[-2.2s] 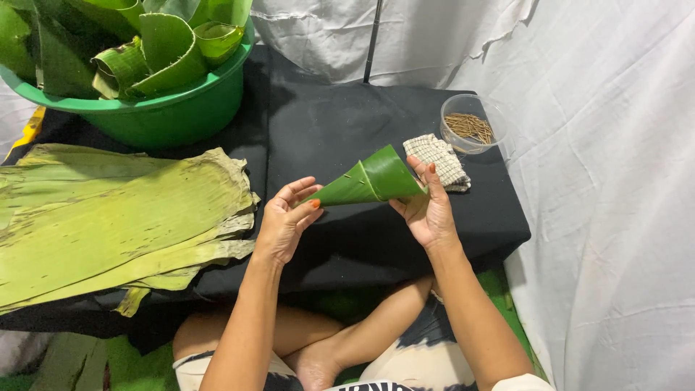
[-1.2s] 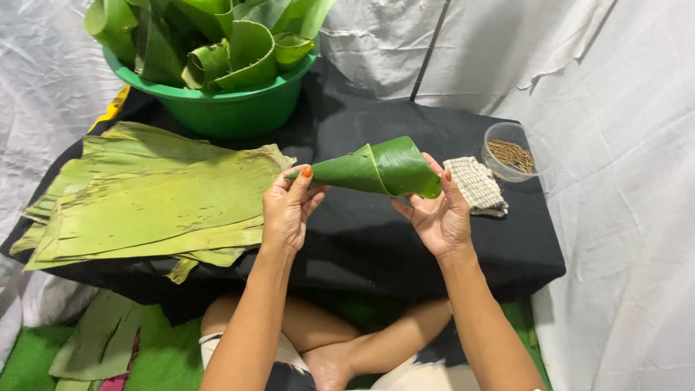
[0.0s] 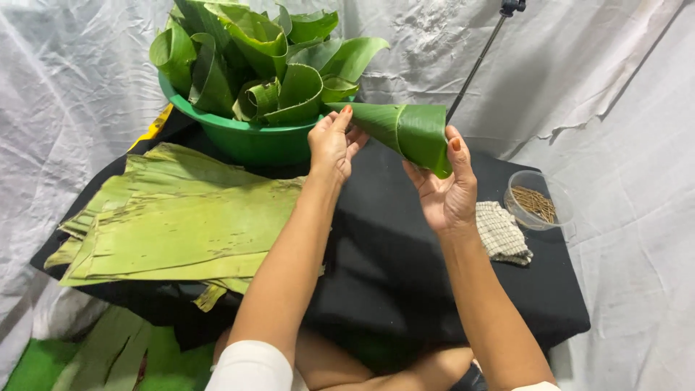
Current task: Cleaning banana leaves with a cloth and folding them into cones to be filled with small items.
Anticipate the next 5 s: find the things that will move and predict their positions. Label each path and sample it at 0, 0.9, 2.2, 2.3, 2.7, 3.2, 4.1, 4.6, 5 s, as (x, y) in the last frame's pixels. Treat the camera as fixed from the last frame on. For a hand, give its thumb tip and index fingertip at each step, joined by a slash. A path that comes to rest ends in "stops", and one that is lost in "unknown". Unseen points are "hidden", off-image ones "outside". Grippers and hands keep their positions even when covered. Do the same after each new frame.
rolled banana leaf cone: (402, 130) (420, 80) (366, 41) (360, 43) (341, 42) (309, 51) stops
flat banana leaf strip: (204, 228) (204, 228) (204, 228) (204, 228) (204, 228) (204, 228) (218, 222) (231, 224) (256, 221)
left hand: (347, 105)/(343, 110) (372, 60)/(346, 68) (340, 24)/(333, 47) (332, 15)/(330, 44) (315, 10)/(321, 40) (281, 38)/(296, 39) (162, 234)/(127, 214) (153, 239)/(127, 206) (168, 219)/(163, 205)
right hand: (457, 140)/(451, 128) (477, 85)/(472, 76) (388, 26)/(391, 29) (375, 27)/(378, 30) (357, 24)/(357, 33) (340, 81)/(342, 63) (314, 189)/(303, 181) (321, 203)/(327, 168) (350, 206)/(363, 183)

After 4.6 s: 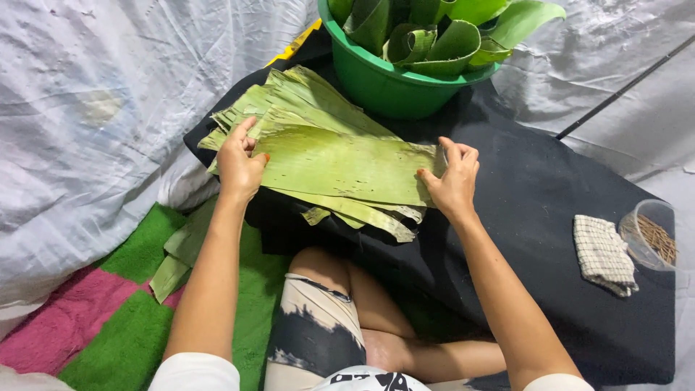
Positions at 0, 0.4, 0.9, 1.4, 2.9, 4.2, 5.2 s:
flat banana leaf strip: (345, 166) (369, 171) (447, 188) (533, 239) (546, 250) (533, 245) (544, 249)
white checkered cloth: (604, 254) (604, 254) (604, 254) (604, 254) (467, 225) (565, 261) (491, 230)
left hand: (267, 158)/(255, 122) (284, 144)/(283, 130) (351, 149)/(354, 131) (436, 189)/(470, 172) (436, 203)/(450, 191) (433, 203)/(446, 198) (434, 204)/(449, 198)
right hand: (421, 174)/(440, 141) (451, 186)/(471, 167) (529, 216)/(555, 202) (617, 266)/(631, 257) (469, 230)/(473, 208) (543, 262)/(554, 242) (469, 231)/(476, 209)

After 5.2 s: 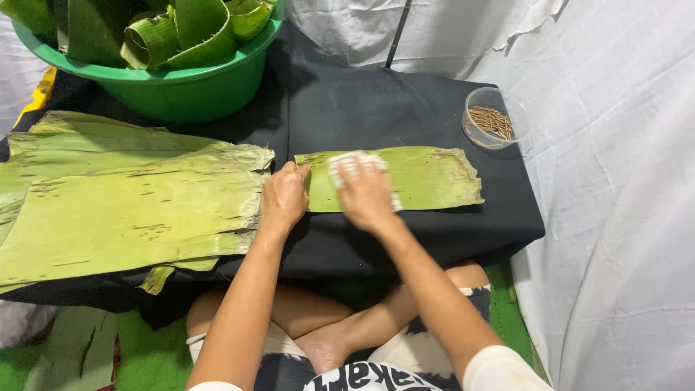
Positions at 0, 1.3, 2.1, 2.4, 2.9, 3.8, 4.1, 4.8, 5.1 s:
flat banana leaf strip: (393, 179) (383, 178) (382, 179) (387, 177) (381, 179) (378, 179) (378, 183) (370, 186) (368, 185)
white checkered cloth: (362, 176) (433, 170) (418, 173) (340, 177) (424, 173) (428, 180) (428, 180) (422, 177) (414, 179)
left hand: (296, 182)/(308, 168) (294, 182)/(305, 168) (293, 183)/(305, 168) (295, 182)/(307, 168) (293, 183)/(304, 168) (293, 186)/(306, 170) (295, 188)/(305, 172) (452, 195)/(449, 173) (443, 195)/(438, 173)
right hand: (341, 190)/(337, 166) (411, 177)/(414, 156) (396, 177)/(399, 157) (317, 188)/(311, 166) (403, 177)/(405, 155) (455, 163)/(457, 148) (460, 186)/(471, 170) (460, 192)/(462, 170) (461, 196)/(463, 171)

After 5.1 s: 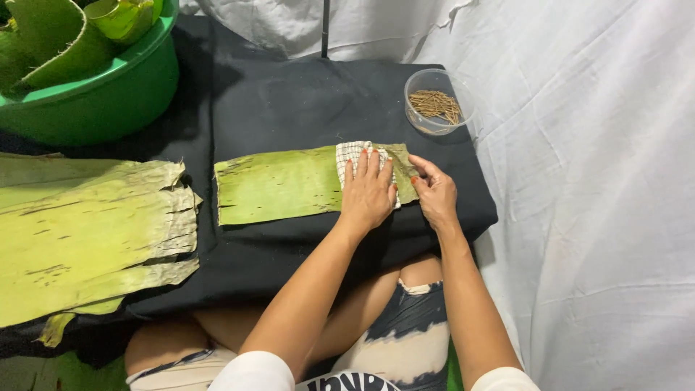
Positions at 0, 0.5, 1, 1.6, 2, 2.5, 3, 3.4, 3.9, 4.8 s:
flat banana leaf strip: (315, 182) (321, 177) (319, 178) (337, 174) (325, 174) (320, 175) (323, 174) (307, 176) (312, 175) (322, 173)
white checkered cloth: (364, 171) (276, 176) (362, 172) (303, 173) (275, 173) (375, 172) (253, 175) (333, 172) (343, 172) (372, 172)
left hand: (394, 185)/(387, 162) (306, 189)/(302, 166) (385, 186)/(388, 161) (329, 184)/(324, 160) (306, 182)/(301, 158) (400, 188)/(399, 164) (284, 181)/(275, 160) (362, 182)/(361, 157) (369, 181)/(362, 160) (400, 183)/(394, 162)

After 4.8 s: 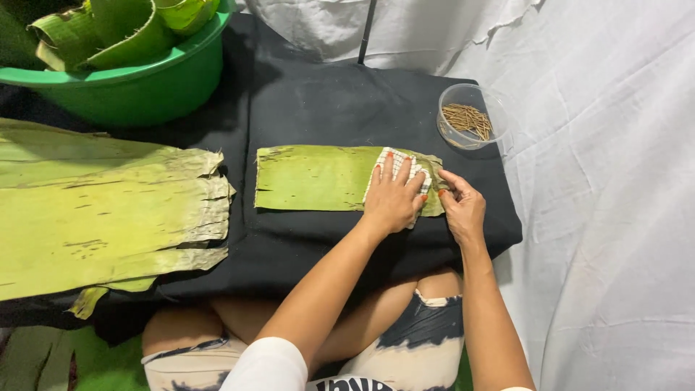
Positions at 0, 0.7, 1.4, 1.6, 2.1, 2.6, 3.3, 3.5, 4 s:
flat banana leaf strip: (347, 179) (350, 180) (339, 180) (356, 180) (375, 183) (330, 181) (320, 180) (327, 179) (322, 182)
white checkered cloth: (397, 182) (299, 177) (373, 182) (320, 178) (336, 188) (356, 186) (346, 187) (359, 191) (346, 201)
left hand: (425, 196)/(420, 174) (329, 181)/(320, 160) (397, 190)/(393, 170) (345, 181)/(338, 161) (367, 191)/(362, 169) (382, 191)/(379, 170) (376, 183)/(371, 166) (370, 177)/(368, 157) (268, 182)/(264, 147)
right hand: (442, 197)/(441, 172) (440, 198)/(439, 173) (441, 198)/(440, 175) (442, 198)/(442, 174) (442, 198)/(441, 174) (442, 199)/(441, 175) (440, 199)/(438, 176) (442, 197)/(440, 174) (372, 194)/(374, 182)

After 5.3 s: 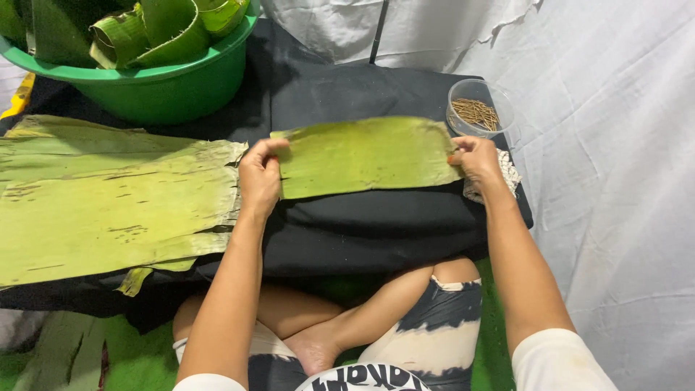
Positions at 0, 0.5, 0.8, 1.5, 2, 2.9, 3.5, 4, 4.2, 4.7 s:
flat banana leaf strip: (365, 156) (374, 168) (374, 174) (373, 172) (354, 176) (349, 176) (370, 168) stops
white checkered cloth: (500, 176) (500, 176) (489, 174) (435, 165) (373, 160) (359, 158) (424, 157) stops
left hand: (275, 163)/(292, 144) (286, 171)/(302, 178) (302, 179)/(300, 170) (314, 187)/(313, 166) (311, 186)/(311, 164) (308, 188)/(298, 150) (308, 186)/(298, 142) (306, 184)/(295, 143) (306, 184)/(300, 138) (299, 157)/(302, 139)
right hand: (448, 164)/(449, 143) (476, 161)/(459, 162) (464, 180)/(470, 159) (431, 172)/(421, 153) (365, 179)/(353, 163) (361, 181)/(345, 163) (413, 175)/(406, 155) stops

